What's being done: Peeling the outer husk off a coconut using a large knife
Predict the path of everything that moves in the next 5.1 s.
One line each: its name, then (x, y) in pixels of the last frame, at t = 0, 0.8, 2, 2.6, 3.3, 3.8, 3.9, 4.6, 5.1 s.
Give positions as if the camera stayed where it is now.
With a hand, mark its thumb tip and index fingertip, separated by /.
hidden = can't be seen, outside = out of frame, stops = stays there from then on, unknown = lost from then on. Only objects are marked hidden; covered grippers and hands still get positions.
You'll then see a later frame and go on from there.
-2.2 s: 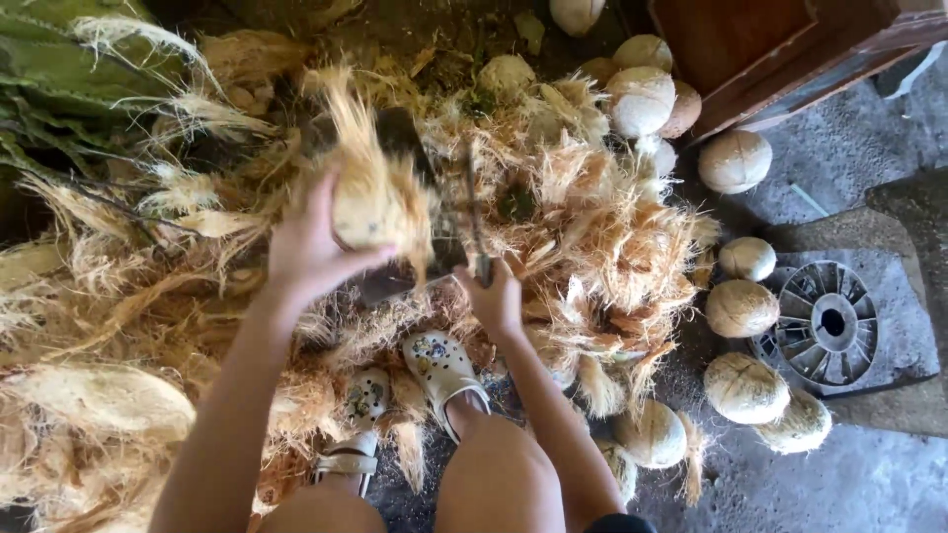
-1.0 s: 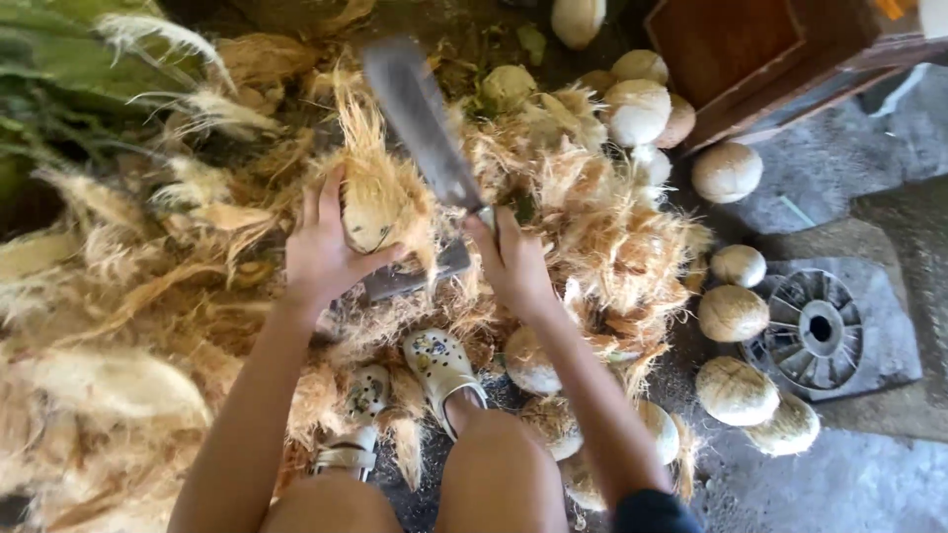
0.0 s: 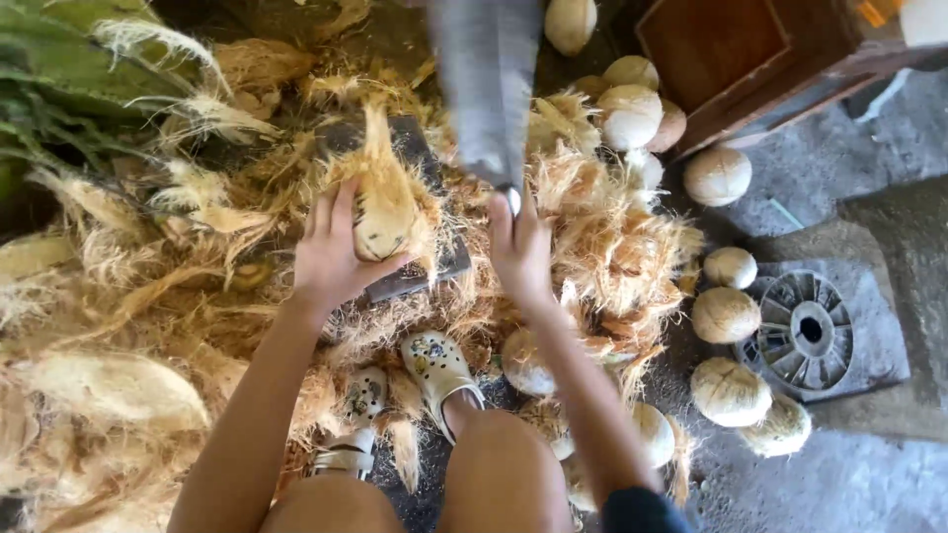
large steel cleaver: (489, 96) (417, 155) (438, 193) (533, 151) (524, 171) (498, 188) stops
left hand: (408, 255)/(354, 172) (408, 267)/(362, 187) (409, 273)/(372, 201) (403, 274)/(359, 207) (399, 274)/(353, 210) (422, 231)/(373, 161) (418, 239)/(383, 170) (414, 221)/(394, 185) (392, 227)/(375, 201)
right hand: (472, 206)/(475, 217) (439, 219)/(456, 230) (475, 248)/(480, 255) (472, 256)/(481, 256) (513, 226)/(524, 228) (451, 259)/(450, 256) (449, 252)/(453, 248) (414, 274)/(410, 296) (433, 286)/(429, 315)

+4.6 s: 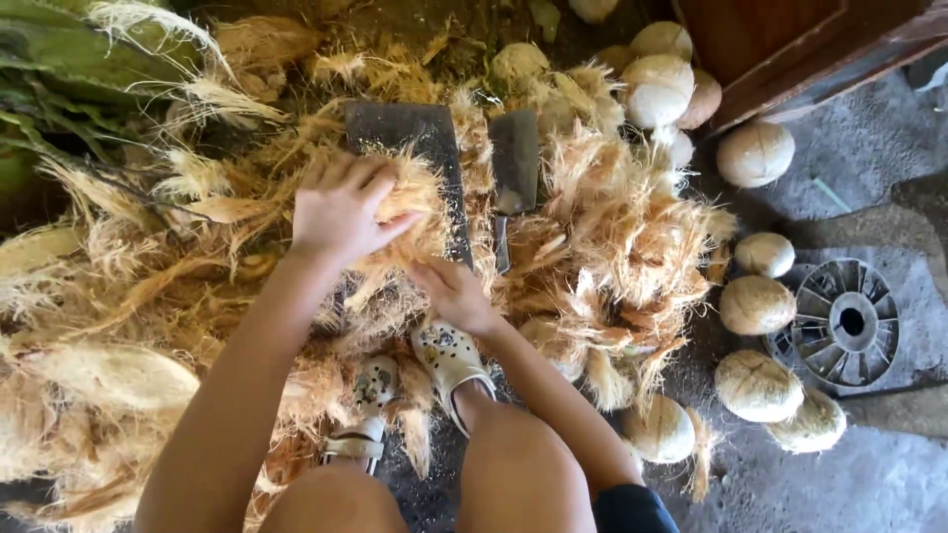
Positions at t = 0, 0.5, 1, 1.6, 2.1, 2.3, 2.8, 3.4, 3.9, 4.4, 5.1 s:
partly husked fibrous coconut: (382, 204) (367, 212) (359, 211) (362, 200) (366, 196) (365, 197) (364, 191) (365, 203) (366, 200) (373, 189) (375, 194)
tuft of coconut husk fibre: hidden (405, 267) (655, 252) hidden hidden hidden hidden hidden hidden hidden hidden
tuft of coconut husk fibre: hidden hidden hidden hidden hidden hidden (396, 246) (585, 207) hidden hidden hidden
left hand: (417, 214)/(395, 175) (392, 221)/(374, 194) (389, 197)/(370, 178) (417, 194)/(400, 174) (413, 172)/(402, 163) (414, 171)/(402, 162) (407, 169)/(399, 168) (439, 206)/(404, 172) (428, 195)/(403, 162) (433, 169)/(396, 148) (413, 157)/(405, 159)
right hand: (418, 269)/(415, 292) (436, 284)/(432, 314) (584, 281)/(643, 256) (413, 244)/(420, 257) (438, 271)/(443, 232) (394, 255)/(398, 226) (436, 255)/(427, 263) (554, 211)/(566, 203) (414, 264)/(430, 275) (413, 297)/(406, 255) (436, 276)/(467, 216)

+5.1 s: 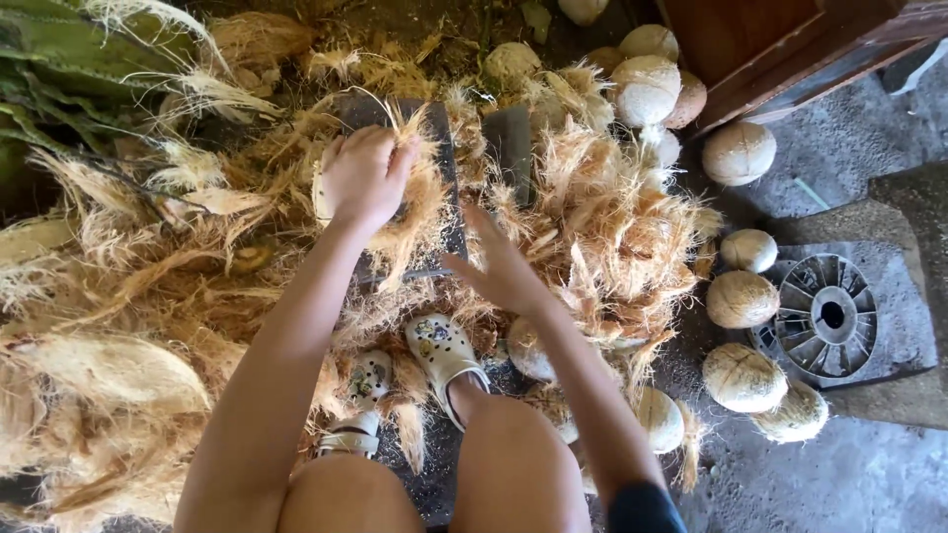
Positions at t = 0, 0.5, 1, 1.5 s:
partly husked fibrous coconut: (373, 184) (364, 187) (368, 190) (401, 189)
left hand: (411, 147)/(403, 149) (377, 147)/(383, 188) (399, 157)/(396, 180) (413, 230)/(371, 150)
right hand: (435, 262)/(465, 204) (356, 228)/(391, 140) (363, 232)/(402, 148) (506, 252)/(498, 229)

